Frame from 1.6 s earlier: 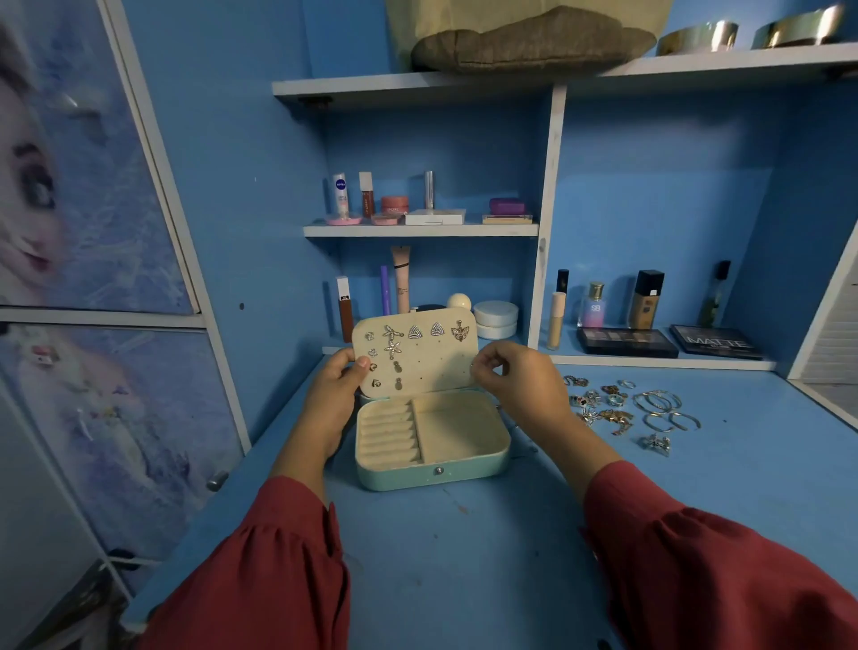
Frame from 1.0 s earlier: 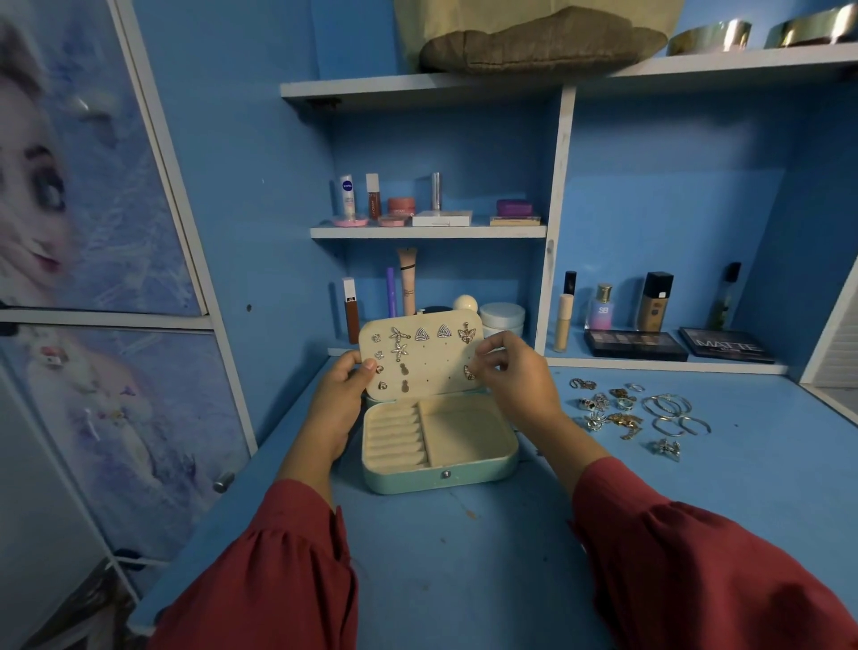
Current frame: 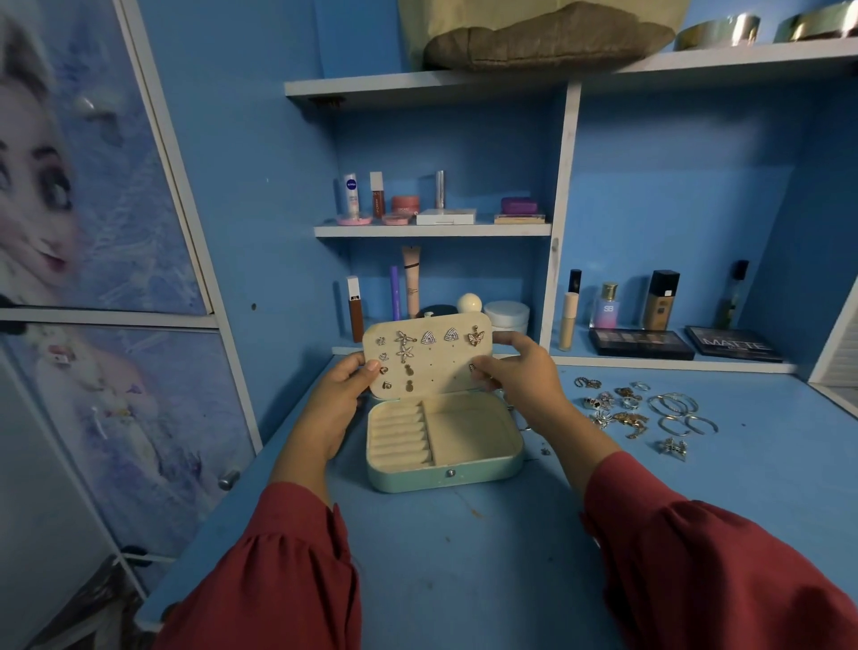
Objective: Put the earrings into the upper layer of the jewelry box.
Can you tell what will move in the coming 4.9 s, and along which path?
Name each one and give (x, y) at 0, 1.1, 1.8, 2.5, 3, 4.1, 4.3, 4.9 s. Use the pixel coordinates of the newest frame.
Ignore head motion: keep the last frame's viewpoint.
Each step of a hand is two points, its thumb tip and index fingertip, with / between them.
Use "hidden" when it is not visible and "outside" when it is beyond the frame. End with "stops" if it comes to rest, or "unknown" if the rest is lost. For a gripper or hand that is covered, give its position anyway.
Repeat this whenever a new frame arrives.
mint jewelry box with hinged earring panel: (438, 411) (442, 419) (430, 416) (430, 417) (430, 418) (448, 425) stops
left hand: (376, 363)/(389, 356) (371, 367)/(398, 370) (540, 448)/(540, 450) (542, 446)/(553, 444) (536, 462)/(535, 450) (466, 367)/(478, 382) stops
right hand: (477, 361)/(486, 341) (501, 368)/(489, 372) (492, 377)/(486, 382) (492, 375)/(484, 379) (490, 375)/(489, 380) (495, 381)/(498, 385) stops

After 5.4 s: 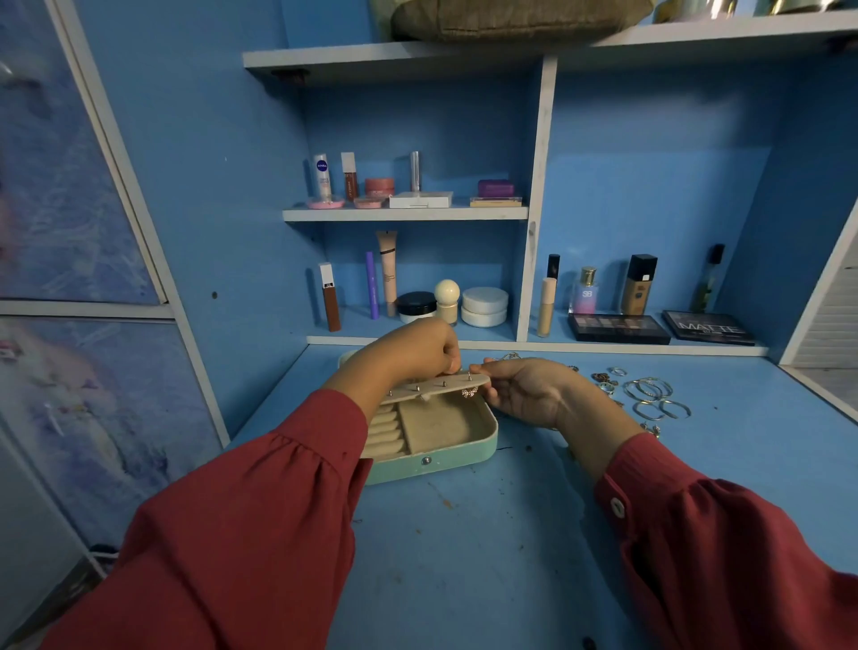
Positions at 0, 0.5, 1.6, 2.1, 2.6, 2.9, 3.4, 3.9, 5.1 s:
left hand: (448, 364)/(456, 373) (451, 363)/(457, 371) (350, 351)/(365, 340) (354, 379)/(362, 369) (357, 359)/(365, 363) stops
right hand: (471, 372)/(474, 371) (471, 372)/(473, 373) (461, 371)/(455, 364) (453, 354)/(451, 357) (455, 347)/(461, 361) (447, 361)/(451, 350) (446, 363)/(448, 351) (445, 362)/(455, 353) (563, 442)/(543, 430)

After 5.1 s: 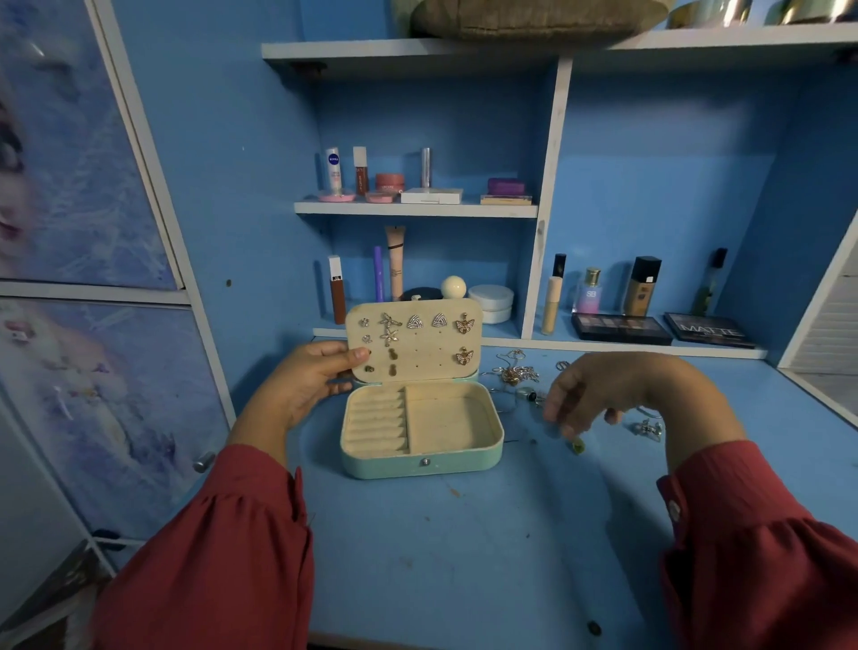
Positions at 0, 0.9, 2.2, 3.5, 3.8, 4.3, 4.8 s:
green stone earring: (576, 445) (546, 434) (438, 340) (441, 343) (443, 352) hidden hidden
left hand: (367, 353)/(373, 354) (367, 355)/(374, 352) (366, 358)/(375, 350) (364, 365)/(374, 356) (363, 377)/(372, 364) (346, 302)/(362, 295) (532, 444)/(517, 452)
right hand: (568, 436)/(549, 424) (549, 440)/(537, 422) (443, 339)/(442, 332) (473, 346)/(466, 329) (478, 318)/(453, 341) (474, 356)/(454, 359) (474, 353)/(449, 361)

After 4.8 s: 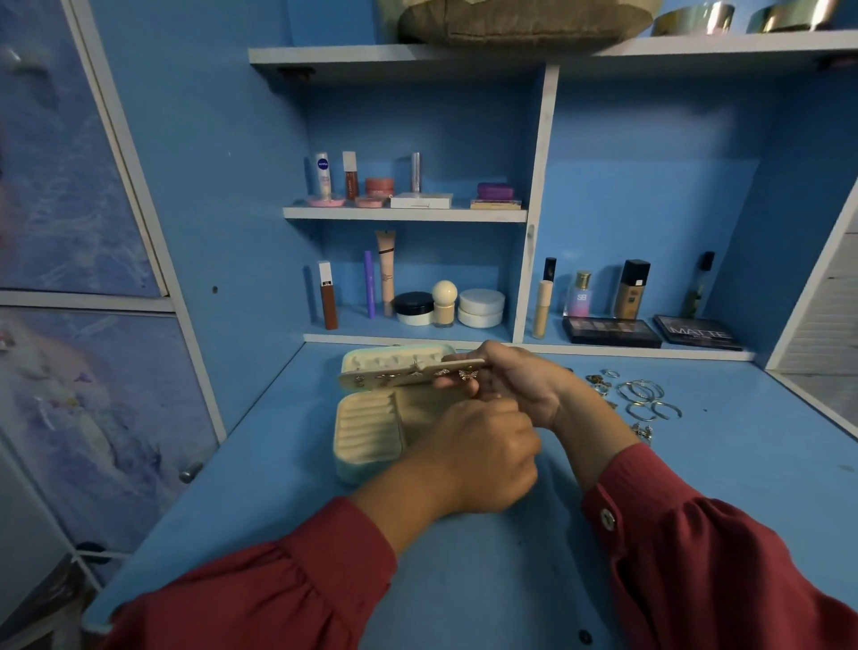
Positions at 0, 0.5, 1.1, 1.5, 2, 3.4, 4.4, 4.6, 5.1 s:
left hand: (523, 450)/(508, 459) (489, 495)/(497, 476) (512, 478)/(506, 459) (510, 465)/(505, 459) (505, 423)/(509, 405) (437, 365)/(437, 369) (440, 372)/(442, 374) stops
right hand: (464, 358)/(440, 366) (464, 352)/(440, 364) (466, 350)/(436, 367) (463, 348)/(440, 363) (466, 348)/(442, 362) (467, 384)/(459, 365) stops

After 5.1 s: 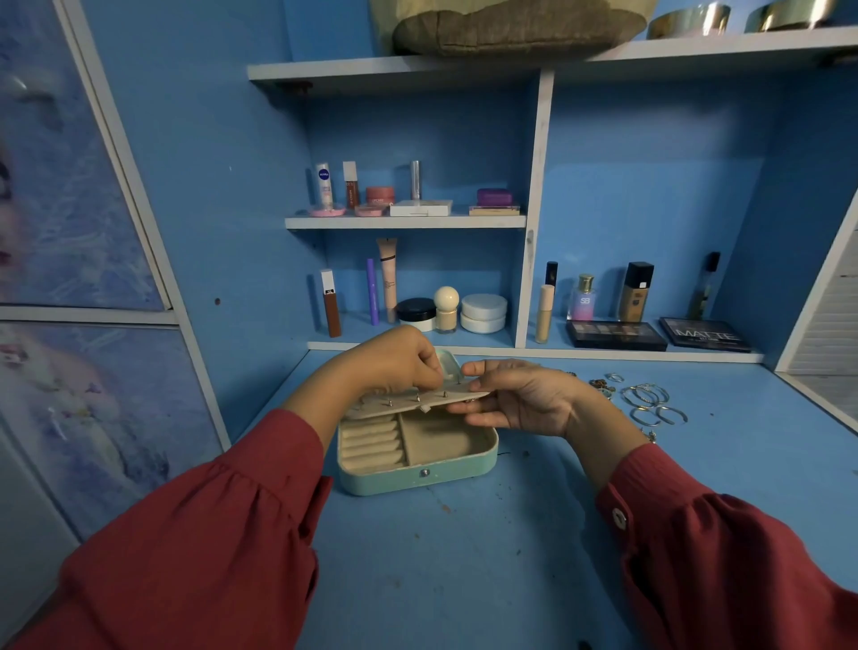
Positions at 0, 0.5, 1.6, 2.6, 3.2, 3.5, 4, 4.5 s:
mint jewelry box with hinged earring panel: (417, 425) (418, 427) (415, 413) (411, 406) stops
green stone earring: hidden hidden (431, 366) (417, 349) stops
green stone earring: hidden hidden hidden (545, 422) (520, 401) (470, 356) (427, 362) (420, 366)
left hand: (438, 382)/(441, 384) (439, 386)/(445, 387) (357, 416)/(359, 386) (352, 379)/(361, 375) stops
right hand: (467, 392)/(458, 372) (465, 394)/(461, 370) (482, 340)/(448, 352) (541, 412)/(538, 413) (528, 392)/(526, 400) (480, 361)/(480, 359) (442, 370)/(427, 358) (437, 364)/(442, 345)

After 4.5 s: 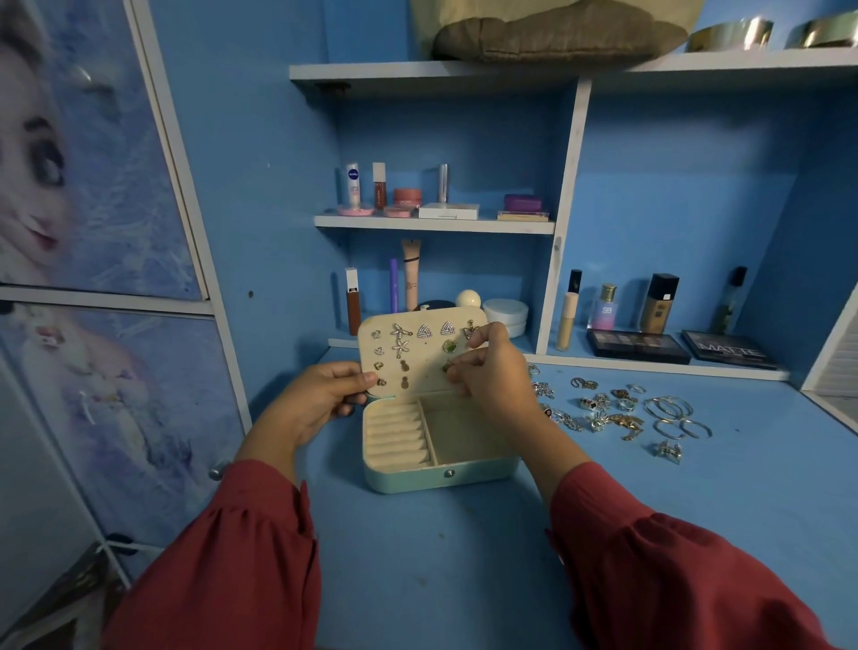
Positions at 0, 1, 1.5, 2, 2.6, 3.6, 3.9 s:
left hand: (376, 378)/(383, 378) (375, 383)/(383, 380) (374, 382)/(383, 378) (375, 391)/(386, 385) (362, 367)/(384, 352) (549, 460)/(545, 459) (555, 446)/(555, 446)
right hand: (461, 366)/(468, 347) (457, 365)/(505, 324) (459, 372)/(496, 338) (501, 337)/(472, 360) (500, 370)/(468, 378) (496, 382)/(474, 374) (498, 382)/(474, 375)

